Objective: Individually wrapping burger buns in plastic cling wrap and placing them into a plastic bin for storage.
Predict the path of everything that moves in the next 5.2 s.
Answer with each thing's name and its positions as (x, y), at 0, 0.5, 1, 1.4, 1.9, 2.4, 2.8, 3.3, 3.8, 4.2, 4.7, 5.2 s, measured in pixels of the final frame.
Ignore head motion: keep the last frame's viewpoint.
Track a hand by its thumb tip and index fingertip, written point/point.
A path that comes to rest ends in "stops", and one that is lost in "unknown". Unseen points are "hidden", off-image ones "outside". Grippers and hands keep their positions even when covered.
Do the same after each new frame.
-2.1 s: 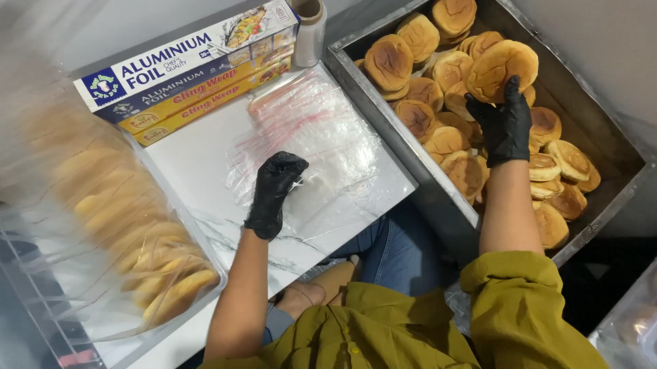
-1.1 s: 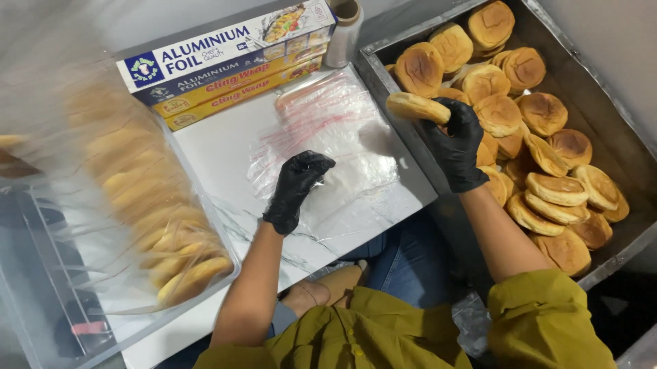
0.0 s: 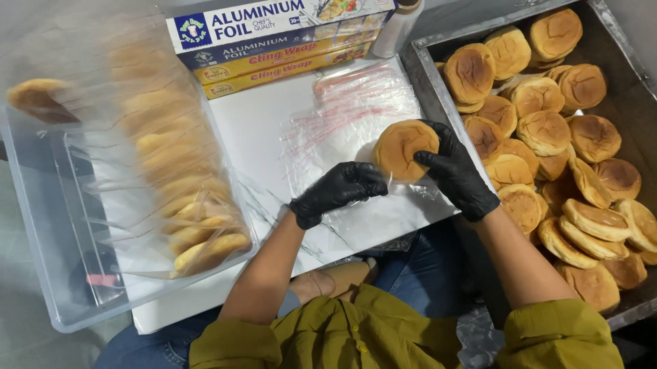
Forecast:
golden burger bun: (407, 151) (408, 148) (402, 176) (392, 167) (395, 182) (402, 170) (395, 165) (394, 170) (389, 184) (382, 187) (379, 186) (377, 178)
clear plastic bag: (385, 205) (393, 200) (394, 200) (388, 194) (390, 195) (394, 183) (391, 183) (391, 181) (387, 188) (384, 182) (386, 173) (383, 165)
left hand: (383, 192)/(384, 182) (379, 183)/(378, 176) (377, 173)/(373, 169) (365, 158)/(360, 160) (373, 160)/(362, 161) (369, 170)/(366, 144) (382, 170)/(380, 154) (364, 160)/(371, 152) (364, 151)/(379, 147) (365, 143)/(377, 139) (369, 142)/(389, 139) (355, 136)/(374, 129)
right hand: (408, 153)/(418, 115) (422, 138)/(427, 113) (406, 154)/(402, 134) (407, 169)/(402, 129) (397, 171)/(400, 143) (405, 154)/(408, 133) (414, 148)/(413, 129) (412, 145)/(418, 140) (416, 145)/(418, 144) (422, 142)/(417, 139) (425, 145)/(436, 115) (410, 162)/(411, 155)

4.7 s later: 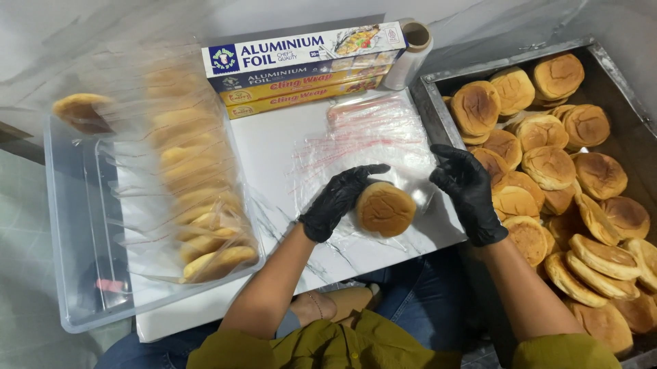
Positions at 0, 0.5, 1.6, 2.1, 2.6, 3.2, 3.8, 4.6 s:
golden burger bun: (385, 209) (383, 201) (391, 197) (408, 185) (396, 193) (394, 197) (385, 182) (393, 183)
clear plastic bag: (392, 197) (389, 189) (395, 185) (406, 172) (401, 179) (399, 183) (391, 168) (395, 166)
left hand: (377, 167)/(396, 165) (364, 160)/(382, 155) (353, 166)/(357, 151) (368, 178)/(370, 183) (392, 198)/(384, 172) (394, 204)/(386, 175) (386, 189)/(374, 161) (377, 174)/(372, 159)
right hand: (430, 172)/(442, 145) (416, 188)/(417, 181) (434, 171)/(428, 175) (451, 161)/(447, 168) (443, 164)/(435, 168) (446, 163)/(455, 160) (417, 179)/(422, 176) (389, 191)/(395, 173)

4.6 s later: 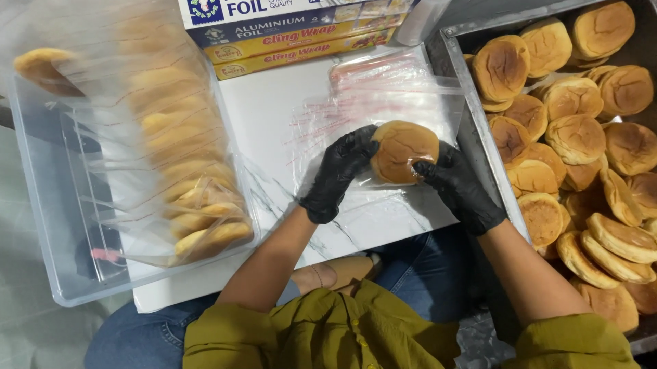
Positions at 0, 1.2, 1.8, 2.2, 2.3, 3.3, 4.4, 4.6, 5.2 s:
golden burger bun: (404, 153) (396, 167) (395, 166) (395, 177) (396, 180) (406, 156) (382, 135) (386, 142) (399, 158)
clear plastic bag: (408, 134) (391, 147) (392, 145) (389, 155) (390, 158) (408, 138) (386, 116) (390, 122) (403, 139)
left hand: (387, 143)/(382, 125) (334, 118)/(334, 118) (343, 120)/(339, 117) (326, 120)/(324, 116) (334, 117)/(324, 111) (378, 138)/(365, 110) (379, 142)/(370, 122) (385, 149)/(376, 128) (398, 171)/(392, 143)
right hand: (399, 162)/(407, 141) (399, 178)/(410, 151) (397, 178)/(407, 148) (399, 186)/(406, 155) (401, 188)/(406, 155) (403, 163)/(412, 138) (429, 152)/(429, 150) (426, 147)/(426, 143) (432, 142)/(424, 133)

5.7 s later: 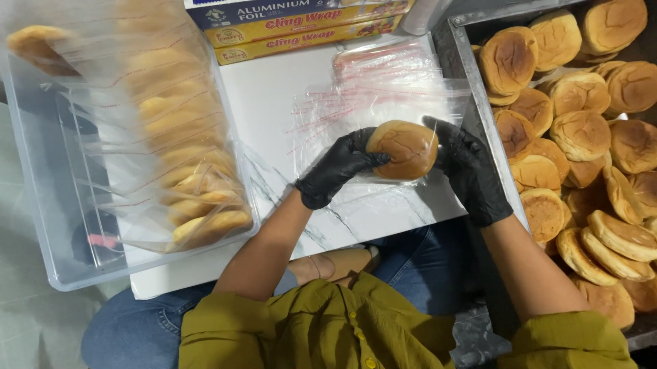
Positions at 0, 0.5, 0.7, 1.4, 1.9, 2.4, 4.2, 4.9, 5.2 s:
golden burger bun: (401, 150) (405, 150) (413, 144) (414, 143) (405, 156) (405, 157) (71, 70) (91, 101) (86, 107)
clear plastic bag: (409, 131) (413, 132) (423, 126) (424, 124) (413, 136) (412, 137) (62, 40) (75, 76) (60, 78)
left hand: (400, 162)/(397, 135) (370, 137)/(376, 127) (375, 132)/(376, 122) (357, 125)/(364, 125) (389, 147)/(395, 126) (398, 162)/(400, 142) (69, 78)/(49, 58) (122, 109)/(75, 93) (34, 72)/outside
right hand: (443, 129)/(433, 119) (414, 147)/(420, 128) (421, 140)/(430, 125) (418, 140)/(431, 129) (420, 155)/(418, 138) (454, 130)/(449, 118) (520, 106)/(516, 87) unknown

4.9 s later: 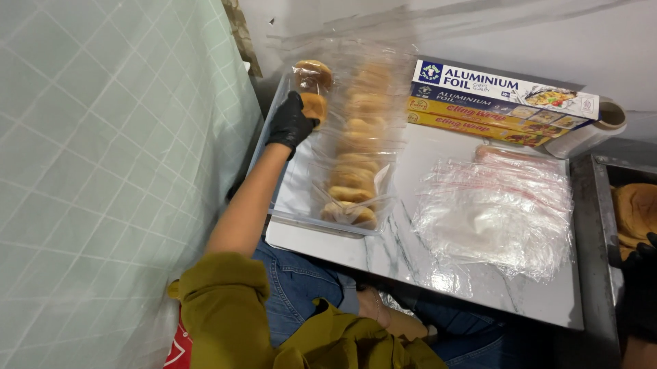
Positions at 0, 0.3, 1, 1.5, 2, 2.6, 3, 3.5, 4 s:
golden burger bun: (311, 109) (310, 110) (315, 113) (320, 118) (318, 90) (314, 85) (314, 80) (309, 84) (327, 80)
clear plastic bag: (313, 92) (310, 89) (318, 98) (326, 106) (323, 78) (317, 72) (317, 68) (314, 71) (336, 69)
left hand: (321, 121)/(303, 101) (298, 82)/(287, 61) (314, 113)/(299, 107) (318, 132)/(298, 109) (300, 80)/(291, 79) (321, 110)/(319, 94) (313, 98)/(317, 81) (309, 86)/(300, 87) (513, 249)/(525, 232)

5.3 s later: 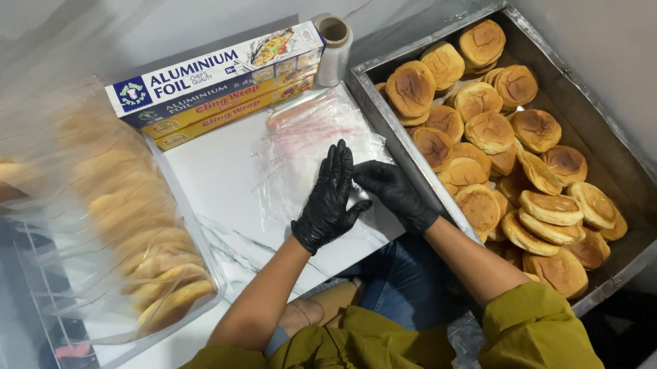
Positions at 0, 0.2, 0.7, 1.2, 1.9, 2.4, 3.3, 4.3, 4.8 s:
clear plastic bag: (334, 182) (345, 175) (343, 185) (350, 190) (354, 192) (342, 180) (342, 166) (351, 205) (346, 199)
left hand: (369, 202)/(350, 153) (354, 181)/(311, 133) (343, 178)/(329, 146) (337, 172)/(334, 164) (350, 178)/(339, 168) (345, 172)/(335, 191) (305, 153)/(317, 141) (340, 179)/(340, 172) (334, 169)/(323, 173)
right hand: (353, 177)/(348, 167) (372, 160)/(369, 150) (378, 156)/(377, 149) (384, 148)/(383, 152) (389, 148)/(393, 142) (345, 209)/(350, 169) (373, 164)/(369, 145) (380, 155)/(381, 152) (384, 155)/(391, 156)

